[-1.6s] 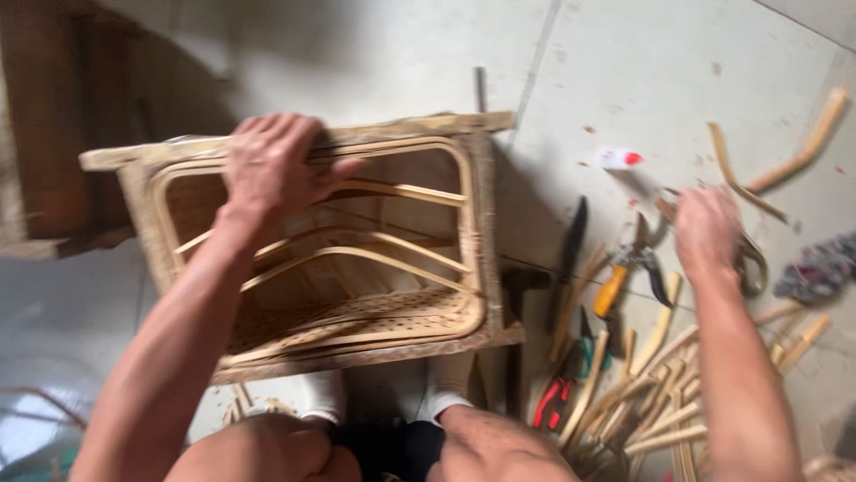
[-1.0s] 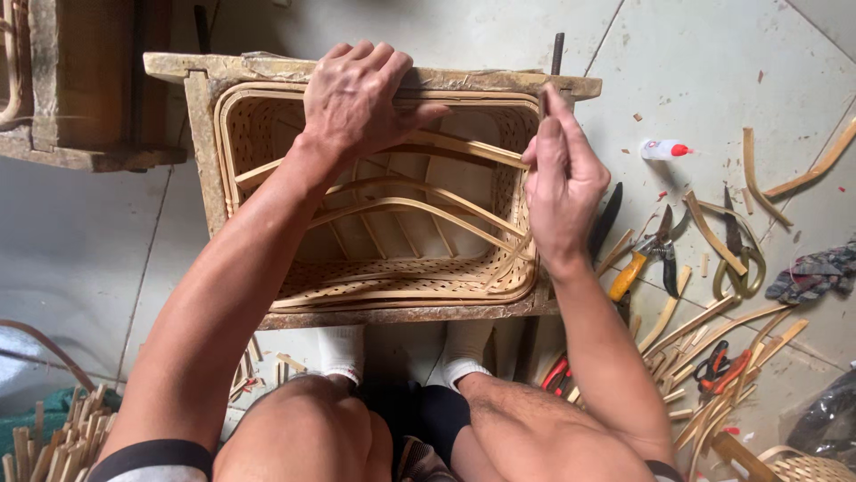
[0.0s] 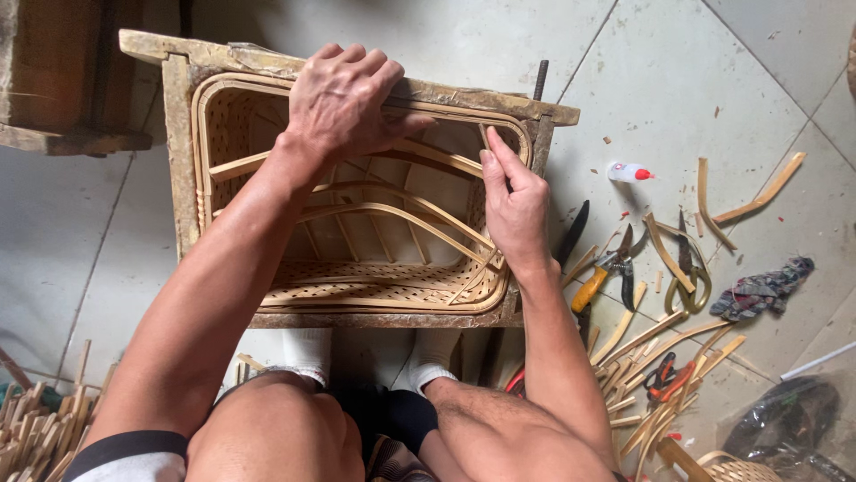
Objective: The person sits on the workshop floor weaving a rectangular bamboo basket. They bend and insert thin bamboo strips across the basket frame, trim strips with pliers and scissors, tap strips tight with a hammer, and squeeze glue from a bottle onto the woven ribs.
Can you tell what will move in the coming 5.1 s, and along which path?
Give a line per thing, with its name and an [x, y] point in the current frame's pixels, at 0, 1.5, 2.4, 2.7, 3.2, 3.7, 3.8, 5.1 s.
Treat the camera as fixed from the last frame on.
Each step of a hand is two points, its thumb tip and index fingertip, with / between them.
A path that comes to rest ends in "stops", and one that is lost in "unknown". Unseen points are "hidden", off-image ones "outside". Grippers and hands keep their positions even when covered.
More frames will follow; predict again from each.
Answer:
thin bent bamboo strip: [491, 254] [499, 219] stops
thin bent bamboo strip: hidden hidden hidden hidden hidden hidden [552, 310] [441, 249]
short curved bamboo strip: [666, 254] [666, 254] [680, 256] [574, 278] stops
left hand: [439, 127]/[390, 80] [335, 333]/[359, 295] [347, 325]/[367, 291] [351, 318]/[369, 292] [347, 326]/[368, 294] [352, 312]/[376, 282] [354, 310]/[372, 287] [364, 328]/[380, 292]
right hand: [484, 155]/[491, 127] [500, 323]/[516, 306] [673, 261]/[680, 264] [677, 277]/[690, 256] [540, 318]/[533, 294] [538, 311]/[536, 299] [556, 310]/[559, 302] [448, 152]/[453, 121]

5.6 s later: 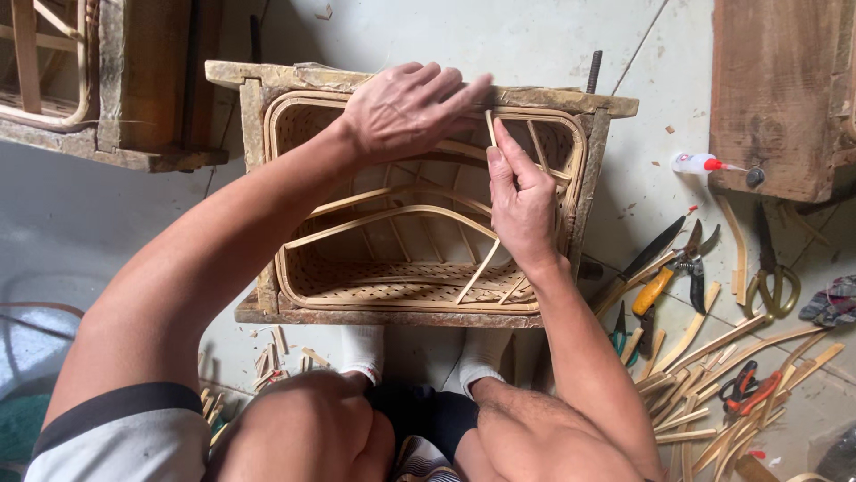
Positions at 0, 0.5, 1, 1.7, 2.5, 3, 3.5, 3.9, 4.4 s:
dark metal hammer: [588, 272] [588, 272] [588, 272] [588, 272] [588, 272] [588, 272] [588, 272] [562, 300] [659, 300]
thin bent bamboo strip: [494, 248] [486, 255] [514, 216] stops
thin bent bamboo strip: [738, 244] [738, 244] [738, 244] [624, 246] [456, 249] [458, 251] [464, 223] stops
left hand: [469, 119]/[497, 69] [440, 133]/[490, 110] [393, 221]/[419, 166] [364, 323]/[377, 285] [391, 332]/[398, 290] [413, 137]/[451, 103] [397, 137]/[415, 64] [383, 126]/[375, 76] [442, 118]/[403, 76]
right hand: [490, 152]/[495, 121] [475, 169]/[473, 145] [684, 237]/[698, 215] [775, 238]/[763, 241] [462, 146]/[468, 110] [443, 159]/[446, 127] [494, 244]/[510, 202] [553, 333]/[576, 324] [642, 322]/[638, 324]

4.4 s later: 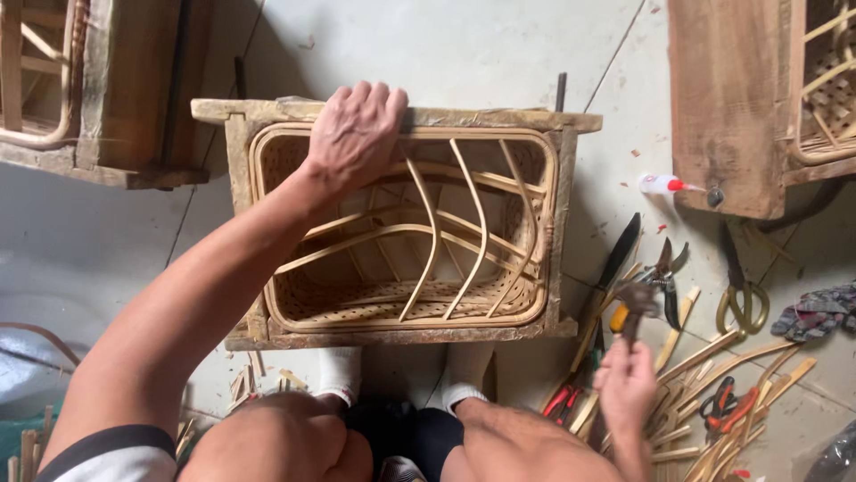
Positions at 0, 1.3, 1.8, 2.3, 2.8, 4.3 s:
dark metal hammer: [633, 319] [594, 142] [619, 197] [611, 299] [599, 355] [300, 343]
left hand: [420, 145]/[384, 105] [394, 113]/[389, 101] [371, 233]/[376, 182] [334, 360]/[373, 320] [329, 350]/[376, 325] [242, 271]/[270, 256]
right hand: [616, 340]/[613, 342] [588, 180]/[578, 160] [605, 228]/[596, 208] [596, 330]/[601, 305] [589, 378]/[590, 357] [368, 356]/[346, 316]

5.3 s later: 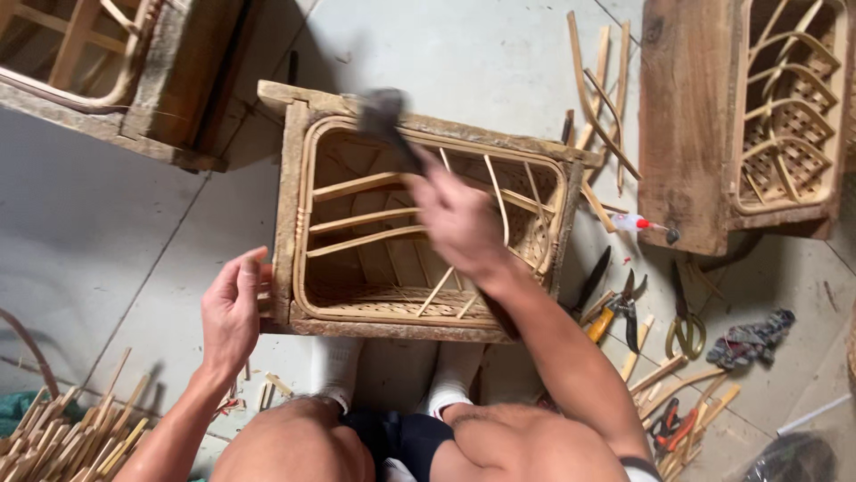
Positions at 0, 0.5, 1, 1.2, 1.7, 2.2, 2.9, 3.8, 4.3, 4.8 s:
dark metal hammer: [399, 138] [635, 331] [509, 385] [510, 381] [510, 381] [510, 381] [510, 381] [510, 381] [510, 381] hidden
wide bent bamboo strip: [595, 205] [595, 205] [595, 205] [595, 205] [584, 193] [669, 300] [436, 273] [418, 292] [413, 261] [413, 261]
thin bent bamboo strip: [610, 110] [610, 110] [610, 110] [610, 110] [610, 110] [610, 110] [610, 110] [610, 110] [610, 110] [541, 159]
left hand: [258, 263]/[264, 248] [424, 161]/[400, 111] [413, 167]/[399, 113] [349, 217]/[356, 171] [310, 352]/[321, 307] [353, 347]/[356, 311] [373, 351]/[375, 311] [368, 179]/[408, 149] [309, 372]/[327, 324] [311, 361]/[325, 325]
right hand: [422, 189]/[412, 158] [612, 360]/[615, 345] [484, 406]/[488, 390] [510, 403]/[510, 385] [580, 230]/[586, 230] [734, 274]/[745, 258] [417, 179]/[422, 145] [391, 195]/[392, 167] [577, 109]/[578, 96] [659, 67]/[657, 46]

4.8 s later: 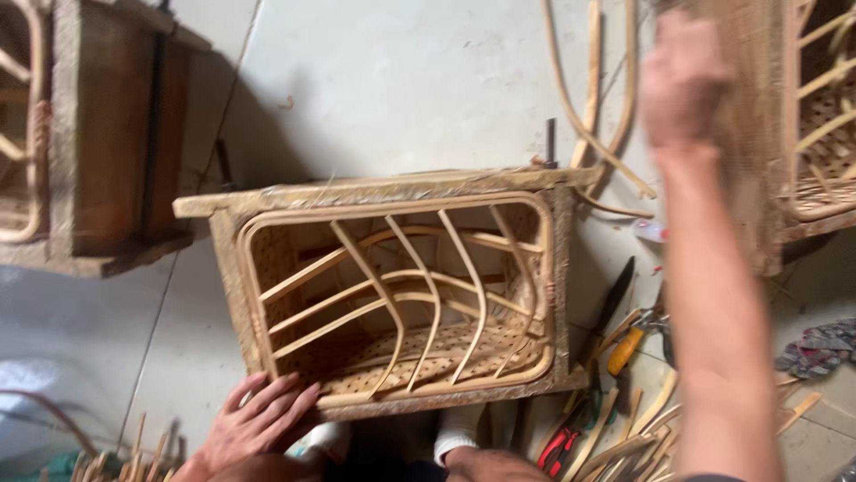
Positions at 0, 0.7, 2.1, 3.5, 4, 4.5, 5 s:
dark metal hammer: hidden hidden hidden [532, 404] [605, 465] [536, 422] [597, 391]
thin bent bamboo strip: [532, 188] [352, 334] [358, 328] [341, 302] stops
left hand: [304, 417]/[310, 383] [332, 399]/[325, 371] [304, 211]/[323, 191] [333, 480]/[344, 402] [325, 473]/[348, 392] [326, 471]/[355, 387] [320, 437]/[340, 382]
right hand: [673, 35]/[666, 9] [337, 234]/[338, 194] [320, 240]/[320, 208] [509, 402]/[537, 396] outside [549, 431]/[553, 401] [588, 401]/[587, 395]

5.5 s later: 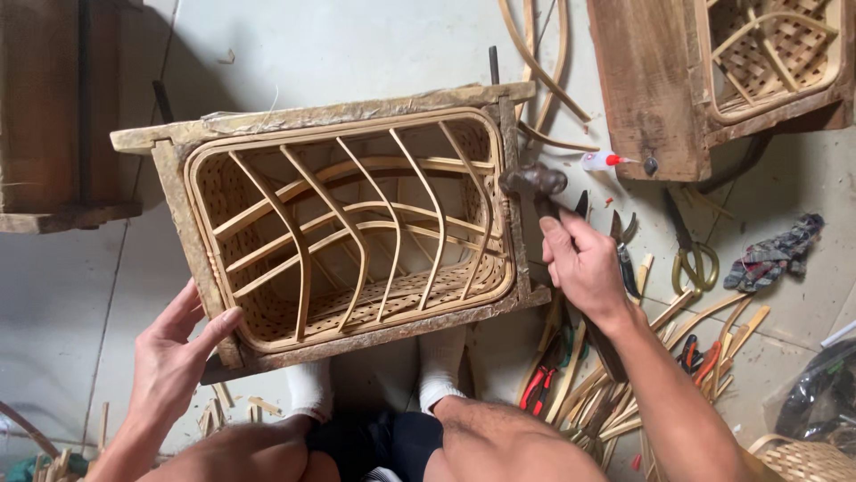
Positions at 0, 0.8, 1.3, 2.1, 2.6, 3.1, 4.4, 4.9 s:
dark metal hammer: [544, 205] [471, 84] [247, 105] [170, 313] [387, 370] [358, 368] [504, 345] [511, 348]
left hand: [234, 317]/[210, 269] [243, 302]/[221, 263] [248, 281]/[223, 241] [165, 291]/[214, 267] [278, 352]/[290, 322] [277, 358]/[304, 327] [276, 364]/[278, 329] [293, 367]/[273, 319]
right hand: [546, 225]/[540, 231] [517, 112]/[519, 143] [338, 123]/[326, 91] [261, 320]/[235, 271] [442, 379]/[420, 336] [407, 381]/[385, 334] [498, 360]/[507, 351] [579, 145]/[614, 134]

